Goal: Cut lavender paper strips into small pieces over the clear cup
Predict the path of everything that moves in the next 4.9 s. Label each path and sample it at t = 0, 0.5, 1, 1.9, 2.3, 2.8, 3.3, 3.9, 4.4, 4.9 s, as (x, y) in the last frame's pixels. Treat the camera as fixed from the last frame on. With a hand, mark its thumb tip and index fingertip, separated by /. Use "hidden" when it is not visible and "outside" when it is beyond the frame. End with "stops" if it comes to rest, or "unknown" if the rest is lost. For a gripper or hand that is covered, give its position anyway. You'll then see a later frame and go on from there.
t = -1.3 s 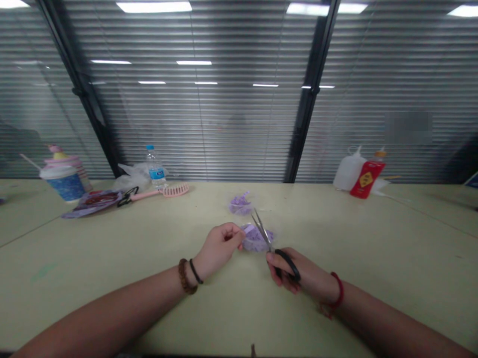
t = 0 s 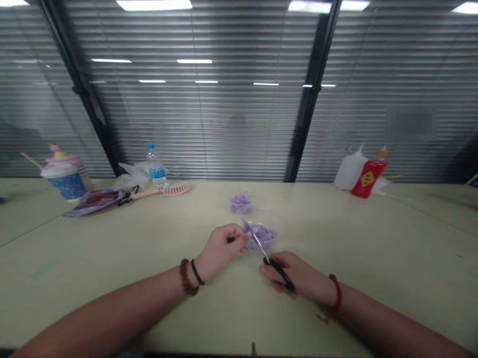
black-handled scissors: (267, 258) (267, 256) (267, 257) (274, 248) (266, 256) (266, 256) (266, 254) (282, 237) (267, 254) (266, 254)
lavender paper strip: (248, 234) (249, 234) (248, 235) (248, 233) (247, 230) (249, 235) (250, 236) (261, 252) (248, 227) (253, 235)
left hand: (249, 235)/(244, 246) (249, 235)/(244, 246) (250, 237)/(244, 246) (247, 232)/(242, 244) (246, 233)/(241, 242) (249, 238)/(245, 247) (250, 235)/(245, 246) (262, 254)/(256, 268) (245, 228)/(244, 240) (253, 236)/(250, 248)
right hand: (257, 270)/(274, 285) (258, 265)/(275, 286) (257, 268)/(276, 285) (265, 257)/(268, 273) (258, 269)/(270, 285) (257, 269)/(269, 284) (257, 263)/(273, 282) (266, 250)/(273, 263) (259, 270)/(270, 283) (256, 269)/(269, 282)

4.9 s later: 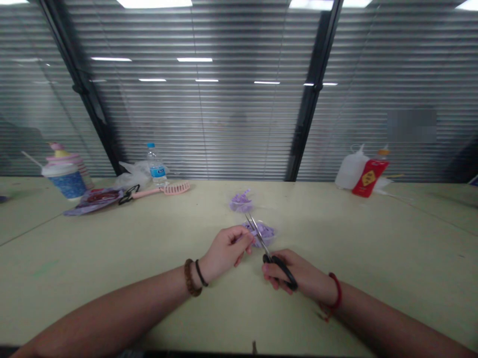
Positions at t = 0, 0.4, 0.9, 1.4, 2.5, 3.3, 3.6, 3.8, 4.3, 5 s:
black-handled scissors: (267, 254) (268, 250) (283, 236) (266, 256) (267, 255) (267, 254) (270, 249) (271, 243) (272, 244) (265, 254)
lavender paper strip: (254, 234) (252, 235) (264, 252) (248, 230) (251, 235) (253, 236) (252, 236) (259, 250) (253, 234) (253, 236)
left hand: (254, 235)/(251, 247) (252, 233)/(249, 245) (263, 253)/(259, 266) (245, 230)/(245, 240) (250, 234)/(249, 244) (252, 236)/(249, 247) (252, 237)/(248, 249) (260, 250)/(254, 261) (250, 237)/(251, 248) (252, 235)/(253, 245)
right hand: (258, 268)/(271, 281) (258, 261)/(275, 280) (267, 250)/(275, 262) (258, 270)/(268, 284) (259, 265)/(274, 288) (260, 264)/(273, 290) (260, 258)/(275, 280) (261, 254)/(268, 269) (263, 254)/(267, 269) (256, 265)/(268, 281)

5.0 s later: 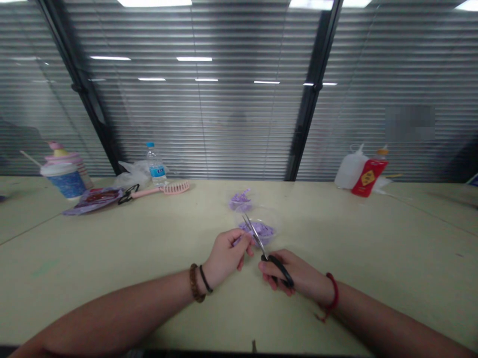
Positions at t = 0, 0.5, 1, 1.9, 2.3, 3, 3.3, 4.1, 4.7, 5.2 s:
black-handled scissors: (265, 255) (271, 243) (273, 244) (265, 256) (265, 255) (274, 241) (281, 236) (266, 258) (268, 249) (265, 256)
lavender paper strip: (252, 236) (253, 235) (251, 234) (250, 236) (250, 236) (260, 253) (261, 248) (249, 238) (248, 233) (250, 232)
left hand: (252, 235)/(253, 245) (254, 237)/(253, 248) (247, 235)/(248, 247) (248, 240)/(249, 250) (248, 239)/(249, 250) (260, 253)/(259, 266) (258, 255)/(258, 266) (244, 242)/(244, 254) (246, 231)/(248, 241) (249, 231)/(251, 243)
right hand: (256, 266)/(268, 281) (260, 250)/(267, 267) (267, 251)/(265, 266) (256, 270)/(269, 284) (257, 268)/(269, 285) (261, 252)/(269, 267) (266, 248)/(270, 260) (259, 272)/(270, 287) (258, 260)/(272, 277) (257, 269)/(268, 282)

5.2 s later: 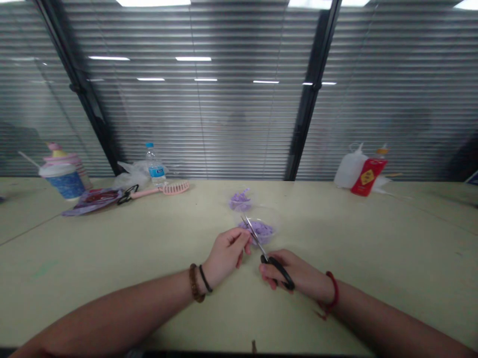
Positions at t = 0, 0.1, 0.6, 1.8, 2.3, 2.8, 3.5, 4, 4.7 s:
black-handled scissors: (265, 256) (265, 255) (265, 256) (265, 253) (271, 240) (302, 219) stops
right hand: (257, 269)/(268, 282) (257, 267)/(269, 282) (256, 274)/(271, 286) (258, 263)/(270, 282) (265, 242)/(268, 266) (293, 222)/(285, 239) (292, 223)/(285, 238) (290, 226)/(284, 240) (288, 228)/(284, 244)

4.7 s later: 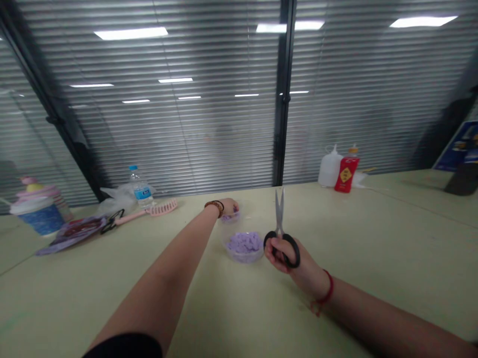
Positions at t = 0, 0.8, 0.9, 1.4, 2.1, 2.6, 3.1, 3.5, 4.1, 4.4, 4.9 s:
black-handled scissors: (279, 230) (277, 232) (277, 232) (274, 235) (274, 233) (274, 234) (275, 243) (263, 283) (287, 238) (299, 220) (271, 251)
lavender paper strip: hidden hidden hidden hidden hidden (234, 188) (259, 307) (256, 308) (255, 285) (274, 241) (254, 298)
bunch of lavender paper strips: (230, 216) (227, 207) (228, 211) (233, 216) (227, 203) (231, 217) stops
left hand: (232, 219)/(236, 216) (228, 204)/(235, 199) (229, 209)/(236, 202) (232, 220)/(239, 216) (233, 202)/(238, 199) (239, 194)/(242, 192) (269, 297)/(262, 318) (257, 316)/(257, 334) (241, 302)/(241, 324) outside (249, 307)/(258, 294)
right hand: (269, 240)/(268, 256) (267, 241)/(267, 258) (266, 241)/(267, 258) (264, 244)/(267, 262) (264, 243)/(268, 263) (264, 244)/(267, 262) (263, 267)/(261, 271) (260, 325)/(252, 309) (271, 264)/(277, 270) (294, 232)/(298, 241) (259, 278)/(265, 282)

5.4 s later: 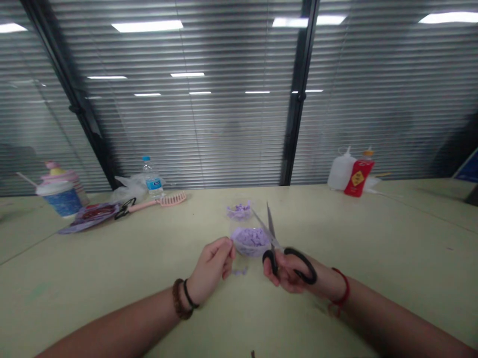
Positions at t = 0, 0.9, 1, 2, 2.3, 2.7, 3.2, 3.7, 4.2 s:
black-handled scissors: (275, 246) (261, 266) (261, 266) (263, 269) (264, 270) (264, 270) (266, 263) (267, 259) (268, 263)
lavender paper strip: (236, 254) (246, 253) (245, 252) (245, 252) (245, 253) (245, 255) (244, 250) (243, 245) (237, 243)
left hand: (234, 241)/(232, 258) (246, 249)/(244, 271) (245, 250)/(244, 269) (244, 252)/(238, 268) (242, 254)/(237, 268) (244, 257)/(236, 269) (242, 247)/(238, 261) (240, 244)/(238, 255) (235, 238)/(232, 246)
right hand: (276, 257)/(269, 276) (257, 277)/(263, 296) (257, 278)/(264, 297) (256, 284)/(268, 298) (258, 285)/(272, 303) (259, 285)/(273, 302) (260, 275)/(273, 295) (259, 267)/(271, 287) (262, 267)/(272, 295)

